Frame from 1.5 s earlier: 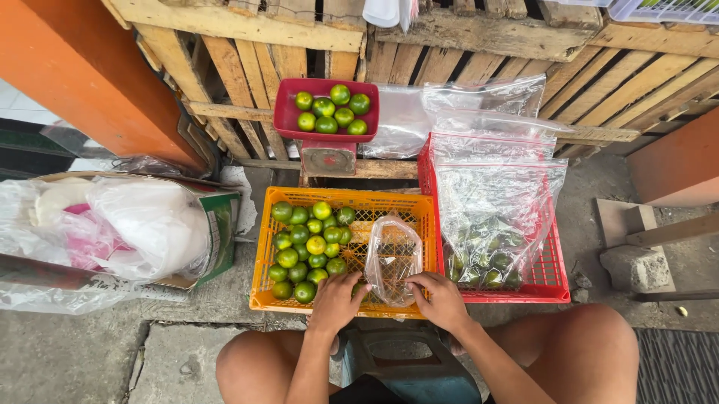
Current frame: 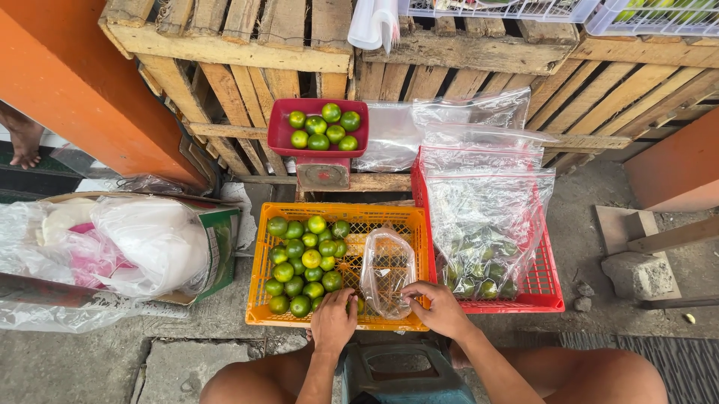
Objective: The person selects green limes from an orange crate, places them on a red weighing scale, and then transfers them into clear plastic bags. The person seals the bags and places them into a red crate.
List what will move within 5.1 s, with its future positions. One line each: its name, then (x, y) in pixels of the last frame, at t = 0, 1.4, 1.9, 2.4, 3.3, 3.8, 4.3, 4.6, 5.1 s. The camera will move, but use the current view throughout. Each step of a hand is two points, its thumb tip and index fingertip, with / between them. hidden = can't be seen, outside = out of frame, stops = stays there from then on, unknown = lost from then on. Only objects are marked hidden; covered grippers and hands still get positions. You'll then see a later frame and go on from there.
green lime: (348, 144) (348, 144) (348, 144) (348, 144) (346, 131) (384, 256) (383, 289) (386, 294) (384, 301)
left hand: (353, 299)/(353, 293) (355, 300)/(351, 297) (355, 300)/(349, 290) (356, 272)/(353, 262) (366, 278)/(362, 263) (379, 287)/(376, 273) (375, 285)/(370, 279) (372, 281)/(367, 274) (374, 282)/(367, 288)
right hand: (407, 300)/(400, 293) (405, 302)/(399, 296) (402, 302)/(398, 296) (372, 173)/(373, 159) (336, 141)/(349, 121) (382, 271)/(380, 253) (382, 298)/(377, 283) (386, 304)/(385, 292) (389, 313)/(381, 284)

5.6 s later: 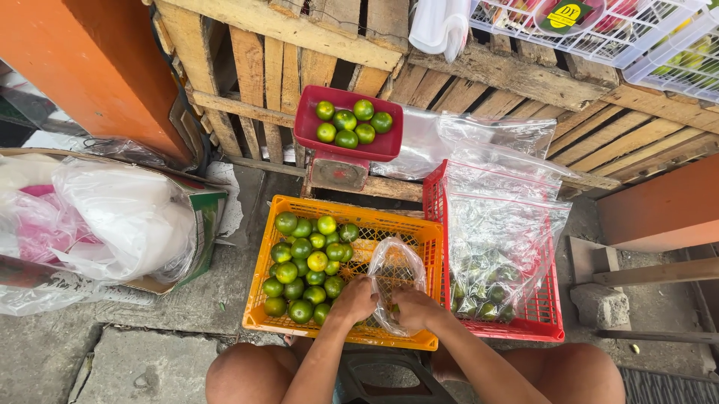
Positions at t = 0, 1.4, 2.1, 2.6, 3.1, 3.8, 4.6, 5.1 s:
green lime: (346, 138) (351, 128) (415, 288) (388, 294) stops
yellow-green lime: (364, 132) (364, 132) (364, 132) (364, 132) (364, 132) (363, 129) (396, 143) (398, 275)
left hand: (379, 294)/(371, 296) (377, 297)/(369, 294) (380, 290)/(376, 275) (374, 299)/(364, 284) (379, 288)/(367, 281) (373, 285)/(351, 262) (377, 280)/(360, 258) (381, 285)/(380, 265)
right hand: (391, 316)/(394, 304) (341, 133)/(354, 123) (416, 304)/(406, 275) (396, 309)/(391, 286) (399, 273)/(404, 262) (357, 137)/(372, 120) (391, 158)/(400, 132) (399, 287)/(395, 265)

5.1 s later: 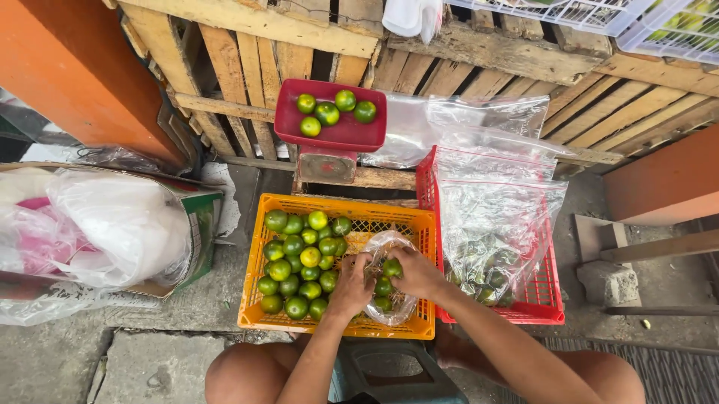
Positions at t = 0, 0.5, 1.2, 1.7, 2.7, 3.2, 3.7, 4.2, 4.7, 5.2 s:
yellow-green lime: (391, 268) (376, 263) stops
green lime: (365, 111) (365, 111) (364, 112) (361, 127) (394, 273) (395, 279) stops
green lime: (345, 100) (345, 100) (345, 100) (345, 100) (345, 100) (345, 100) (345, 100) (330, 131) (390, 265) (388, 266)
left hand: (374, 280)/(372, 259) (375, 281)/(369, 255) (370, 282)/(349, 248) (374, 287)/(356, 252) (374, 286)/(371, 264) (372, 282)/(361, 258) (374, 286)/(359, 255) (370, 283)/(356, 255) (373, 281)/(364, 255) (380, 277)/(375, 277)
right hand: (393, 280)/(388, 258) (377, 211)/(371, 206) (359, 124)/(373, 103) (354, 141)/(363, 118) (395, 288)/(388, 264) (395, 271)/(394, 271) (346, 131)/(362, 119) (324, 131)/(338, 135) (386, 279)/(384, 257) (399, 277)/(393, 259)

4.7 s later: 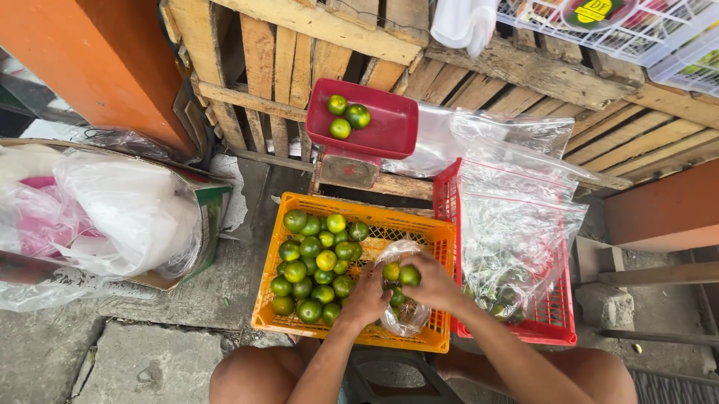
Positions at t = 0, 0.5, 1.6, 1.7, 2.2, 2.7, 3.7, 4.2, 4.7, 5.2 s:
dark green lime: (357, 116) (357, 116) (357, 116) (357, 116) (352, 115) (413, 166) (399, 259) stops
green lime: (339, 128) (339, 128) (339, 128) (339, 128) (339, 128) (339, 128) (339, 128) (339, 128) (370, 137) (403, 223)
left hand: (391, 290)/(381, 262) (394, 286)/(388, 285) (373, 280)/(371, 277) (375, 281)/(373, 278) (374, 272)/(366, 263) (373, 273)/(365, 265) (385, 289)/(368, 265) (372, 286)/(369, 255) stops
right hand: (403, 289)/(402, 267) (413, 287)/(407, 268) (391, 151)/(388, 139) (381, 141)/(380, 126) (353, 130)/(347, 101) (405, 183)/(411, 155) (413, 272)/(409, 255) (404, 181)/(401, 178) (363, 145)/(364, 135) (391, 230)/(391, 217)

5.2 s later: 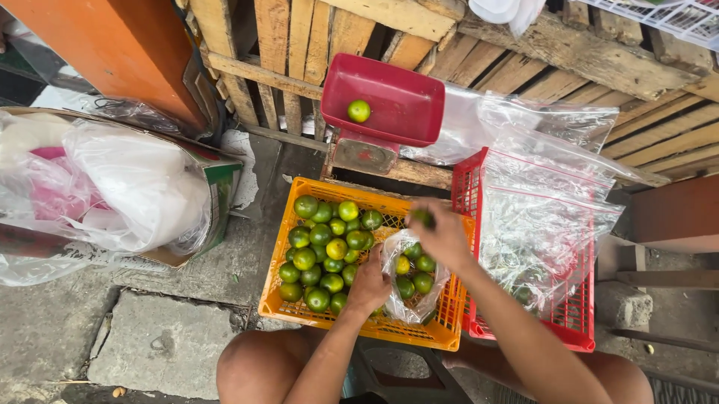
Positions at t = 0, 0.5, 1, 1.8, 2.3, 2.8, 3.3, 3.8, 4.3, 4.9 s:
green lime: (421, 218) (414, 300) (411, 301) (405, 303) (405, 303) (405, 303) (405, 303) hidden hidden hidden
green lime: (358, 111) (358, 111) (358, 111) (358, 111) (358, 111) (336, 103) (411, 237) hidden hidden hidden
left hand: (387, 277)/(383, 245) (389, 279)/(384, 246) (391, 282)/(386, 248) (398, 299)/(380, 267) (368, 299)/(362, 266) (380, 287)/(372, 268) (388, 290)/(375, 267) (390, 285)/(378, 271) (380, 288)/(372, 273) (362, 269)/(364, 260)
right hand: (407, 223)/(408, 210) (419, 311)/(418, 294) (427, 318)/(433, 320) (441, 294)/(441, 297) (387, 125)/(386, 114) (342, 111)/(359, 99) (411, 249)/(414, 220) (442, 315)/(439, 301) (428, 290)/(427, 273) (422, 262)/(422, 253)

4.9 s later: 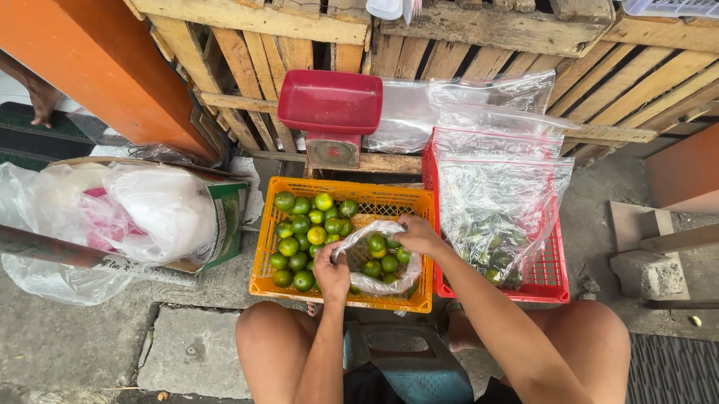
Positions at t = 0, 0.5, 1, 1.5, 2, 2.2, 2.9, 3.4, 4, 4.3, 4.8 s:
clear plastic bag: (379, 258) (404, 263) (389, 262) (397, 265) (390, 267) (395, 269) (387, 272) (388, 284) (393, 283) stops
left hand: (342, 252)/(342, 244) (375, 289)/(368, 277) (345, 269)/(339, 270) (367, 290)/(361, 293) (343, 286)/(337, 290) (354, 290)/(353, 285) (338, 291)/(333, 290) (341, 292)/(341, 292) (330, 313)/(330, 312) (348, 301)/(345, 299) (348, 302)/(349, 295)
right hand: (393, 238)/(396, 231) (437, 233)/(442, 239) (434, 236)/(438, 242) (434, 235)/(436, 240) (435, 240)/(436, 242) (433, 236)/(435, 241) (430, 247)/(431, 241) (432, 276)/(427, 264) (451, 272)/(444, 263) (449, 265)/(441, 262) (442, 273)/(431, 264)

